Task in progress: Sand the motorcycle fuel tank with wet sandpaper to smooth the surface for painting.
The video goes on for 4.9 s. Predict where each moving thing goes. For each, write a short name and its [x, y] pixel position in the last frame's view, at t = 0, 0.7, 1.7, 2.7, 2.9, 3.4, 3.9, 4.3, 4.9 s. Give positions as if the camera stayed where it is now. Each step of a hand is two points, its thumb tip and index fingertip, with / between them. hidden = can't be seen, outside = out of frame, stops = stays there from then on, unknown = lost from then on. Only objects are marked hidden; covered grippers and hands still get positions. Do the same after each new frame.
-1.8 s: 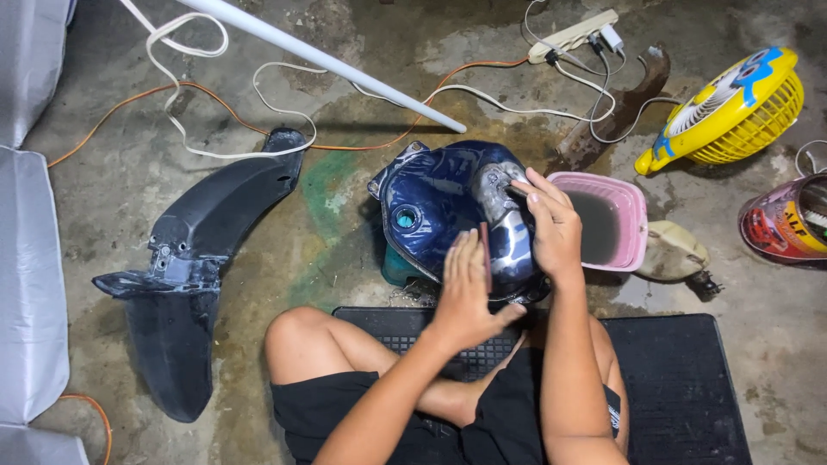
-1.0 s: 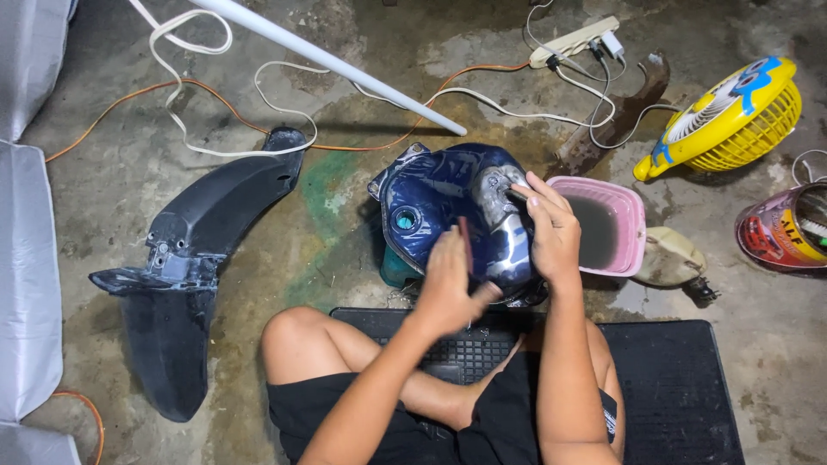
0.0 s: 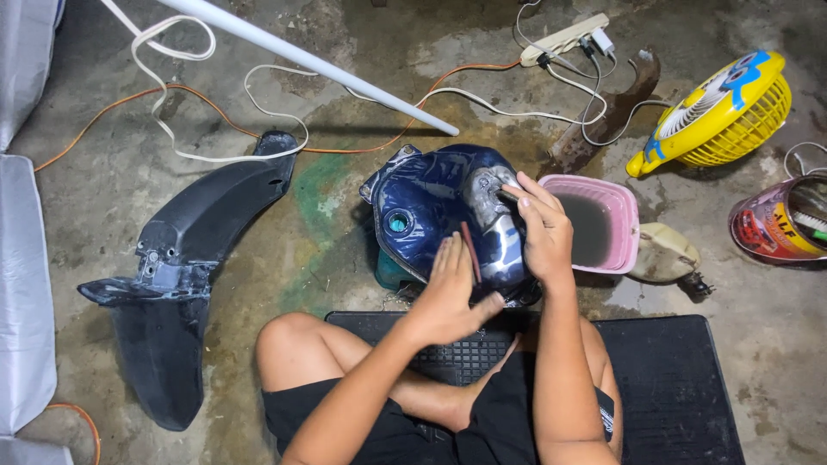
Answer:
red-edged sanding pad: [467, 252] [447, 234] [448, 228] [446, 228] [457, 238] [458, 241] [450, 231] [459, 240] [449, 229]
left hand: [511, 299]/[468, 238] [479, 257]/[445, 228] [480, 252]/[445, 222] [477, 253]/[443, 221] [490, 263]/[458, 233] [499, 272]/[459, 232] [485, 256]/[449, 223] [497, 266]/[460, 230] [485, 253]/[444, 225]
right hand: [523, 199]/[506, 186] [522, 197]/[510, 184] [502, 184]/[499, 171] [506, 182]/[510, 170] [506, 183]/[511, 170] [505, 181]/[508, 171] stops

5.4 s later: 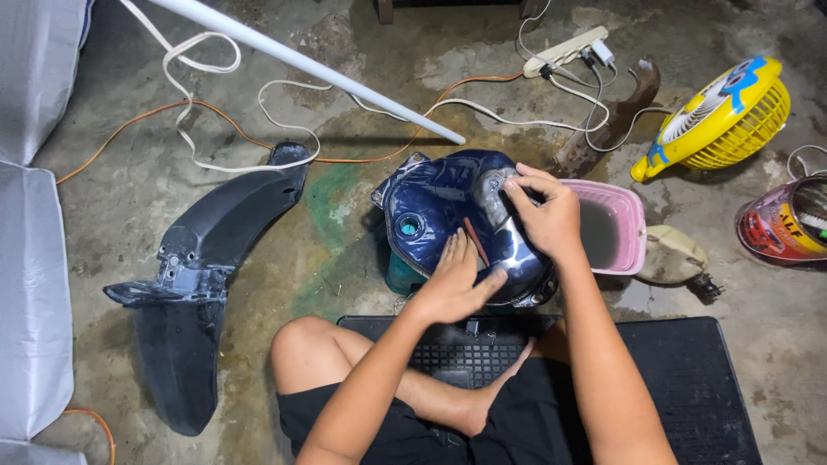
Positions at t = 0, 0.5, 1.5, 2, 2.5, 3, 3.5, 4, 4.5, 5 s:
red-edged sanding pad: [470, 243] [456, 230] [469, 244] [464, 233] [464, 240] [463, 237] [469, 248] [458, 234] [474, 248] [450, 222]
left hand: [512, 273]/[472, 234] [493, 248]/[451, 227] [517, 279]/[470, 236] [512, 263]/[464, 226] [510, 268]/[465, 235] [504, 263]/[466, 226] [513, 287]/[469, 241] [502, 264]/[457, 231] [519, 291]/[477, 239] [494, 239]/[447, 220]

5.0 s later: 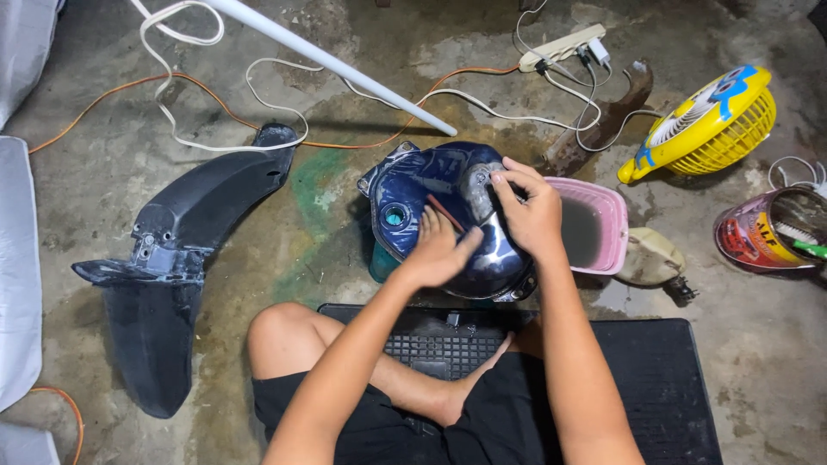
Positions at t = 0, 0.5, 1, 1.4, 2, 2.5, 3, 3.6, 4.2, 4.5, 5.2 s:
red-edged sanding pad: [442, 216] [466, 226] [449, 207] [456, 205] [451, 181] [451, 177] [437, 174] [428, 179] [449, 227] [454, 231] [463, 235]
left hand: [484, 235]/[439, 214] [519, 257]/[468, 218] [494, 220]/[447, 204] [503, 225]/[457, 197] [475, 208]/[449, 174] [483, 207]/[456, 164] [471, 196]/[437, 165] [466, 203]/[425, 172] [489, 255]/[447, 223] [496, 260]/[456, 224] [504, 270]/[463, 228]

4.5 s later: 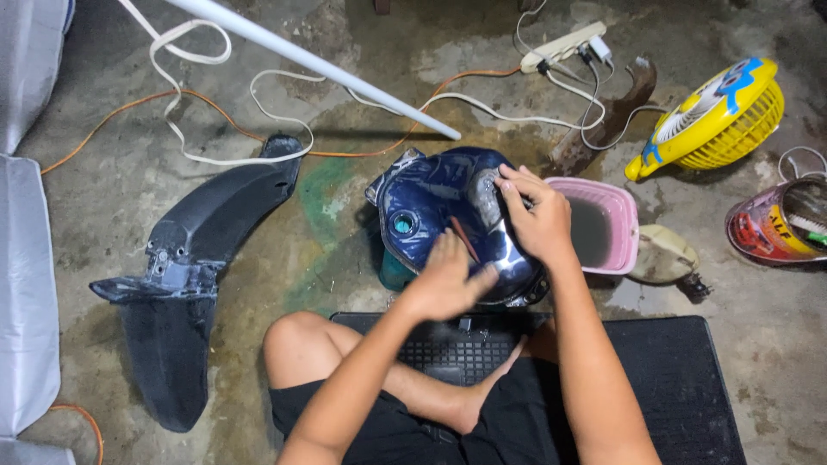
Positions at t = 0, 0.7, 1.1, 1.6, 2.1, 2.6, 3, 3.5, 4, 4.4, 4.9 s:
red-edged sanding pad: [460, 242] [470, 245] [473, 246] [454, 234] [466, 249] [470, 257] [457, 244] [471, 259] [454, 242] [462, 255] [446, 251]
left hand: [504, 270]/[462, 234] [512, 280]/[469, 238] [514, 283]/[474, 239] [490, 258]/[451, 230] [505, 290]/[466, 244] [516, 311]/[472, 247] [501, 279]/[457, 237] [516, 321]/[473, 249] [495, 281]/[454, 239] [509, 314]/[464, 245] [481, 292]/[446, 242]

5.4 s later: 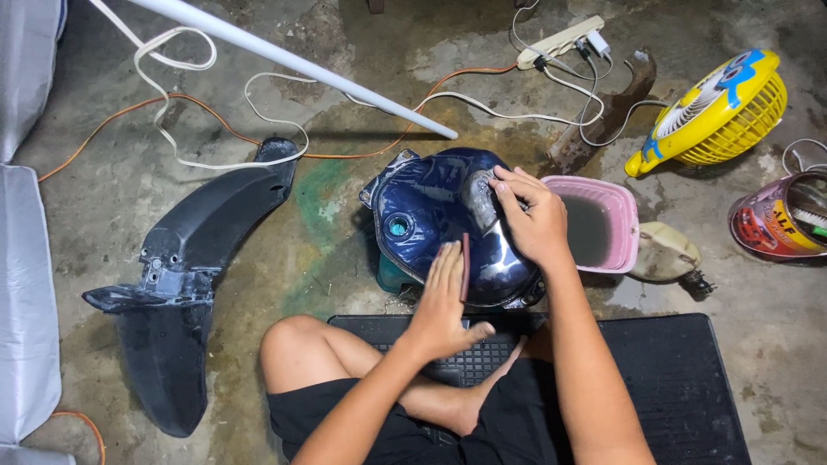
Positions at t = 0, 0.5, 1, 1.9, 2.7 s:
red-edged sanding pad: [460, 266] [449, 250] [448, 247] [455, 250] [468, 265]
left hand: [499, 333]/[464, 250] [465, 261]/[451, 249] [460, 269]/[466, 244] [460, 270]/[474, 246] [527, 336]/[487, 249]

